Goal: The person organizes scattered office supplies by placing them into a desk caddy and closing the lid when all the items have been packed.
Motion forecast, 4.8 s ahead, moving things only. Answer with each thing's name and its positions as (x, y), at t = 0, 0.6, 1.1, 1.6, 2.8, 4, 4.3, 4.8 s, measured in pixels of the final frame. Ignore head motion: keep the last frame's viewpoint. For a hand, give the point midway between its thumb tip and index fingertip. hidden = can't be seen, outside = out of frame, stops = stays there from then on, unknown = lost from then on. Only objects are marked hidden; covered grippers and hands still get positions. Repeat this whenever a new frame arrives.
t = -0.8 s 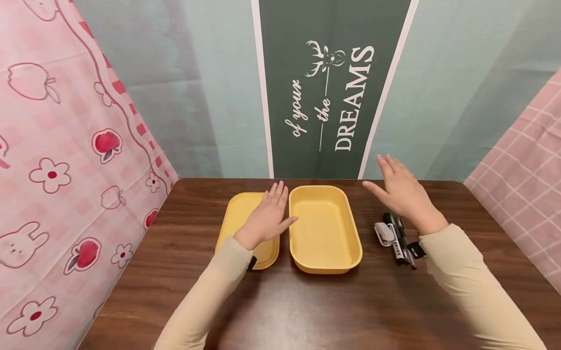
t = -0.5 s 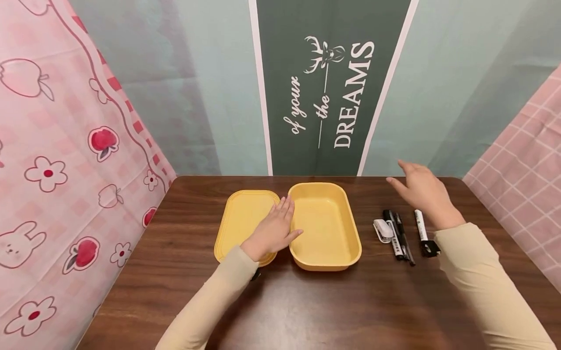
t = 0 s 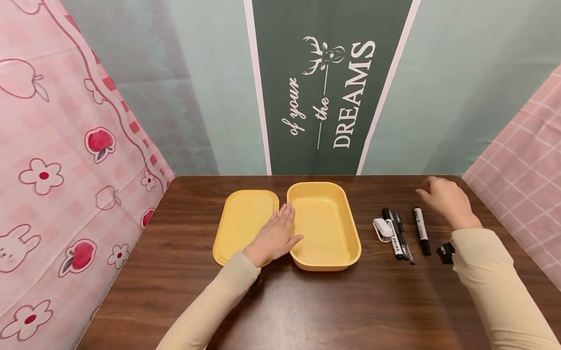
white marker with black cap: (422, 231) (422, 231) (422, 230) (422, 233) (422, 226) (388, 204) (377, 201) (360, 203)
right hand: (430, 188) (436, 218) (431, 227) (431, 229) (431, 221) (397, 198) (386, 196) (367, 198)

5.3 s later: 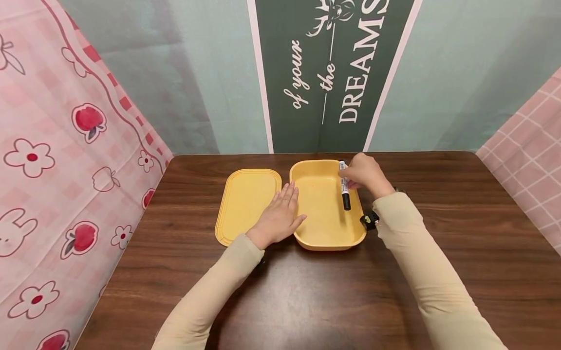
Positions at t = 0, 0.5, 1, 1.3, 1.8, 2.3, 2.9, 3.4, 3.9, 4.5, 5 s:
white marker with black cap: (345, 185) (321, 192) (309, 204) (306, 209) stops
right hand: (352, 178) (328, 183) (314, 194) (312, 200) (311, 200) (309, 199) (315, 196) (326, 191) (355, 178) (390, 177) (416, 185)

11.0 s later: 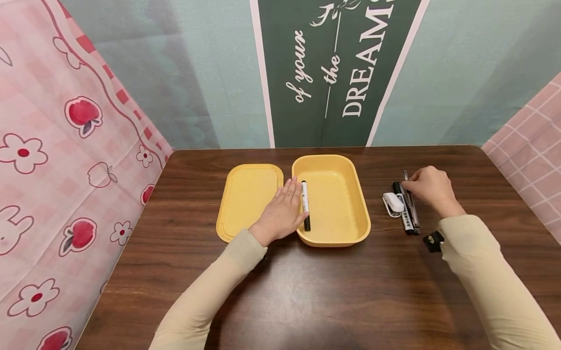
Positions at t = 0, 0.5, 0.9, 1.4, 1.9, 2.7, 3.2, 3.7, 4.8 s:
clear gel pen with black cap: (411, 199) (397, 193) (383, 190) (365, 187) (349, 186) (320, 192) (316, 202) (314, 204) (310, 208)
right hand: (417, 189) (404, 184) (389, 179) (369, 176) (357, 175) (328, 181) (322, 190) (319, 193) (315, 195)

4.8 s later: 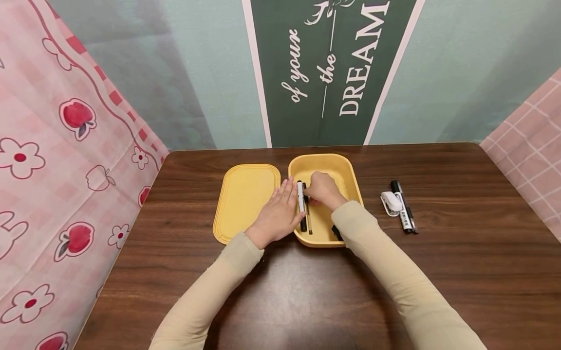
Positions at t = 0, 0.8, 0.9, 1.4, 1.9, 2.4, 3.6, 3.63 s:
right hand: (313, 195) (315, 195) (316, 195) (322, 190) (329, 185) (349, 174) (401, 176) (403, 177)

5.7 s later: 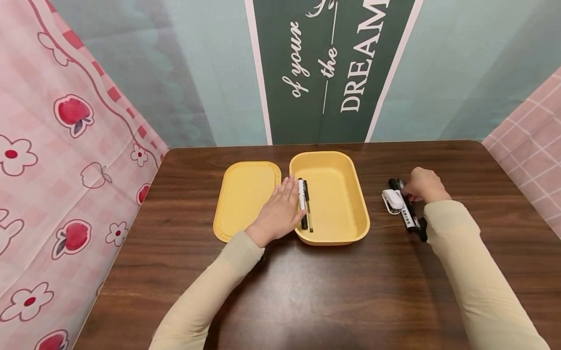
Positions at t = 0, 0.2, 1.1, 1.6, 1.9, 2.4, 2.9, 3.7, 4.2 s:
dark gel pen with black cap: (408, 205) (408, 205) (411, 204) (412, 205) (413, 205) (413, 205) (416, 198) (397, 184) (379, 178)
right hand: (415, 195) (416, 195) (416, 195) (417, 195) (417, 194) (419, 195) (422, 188) (404, 172) (386, 167)

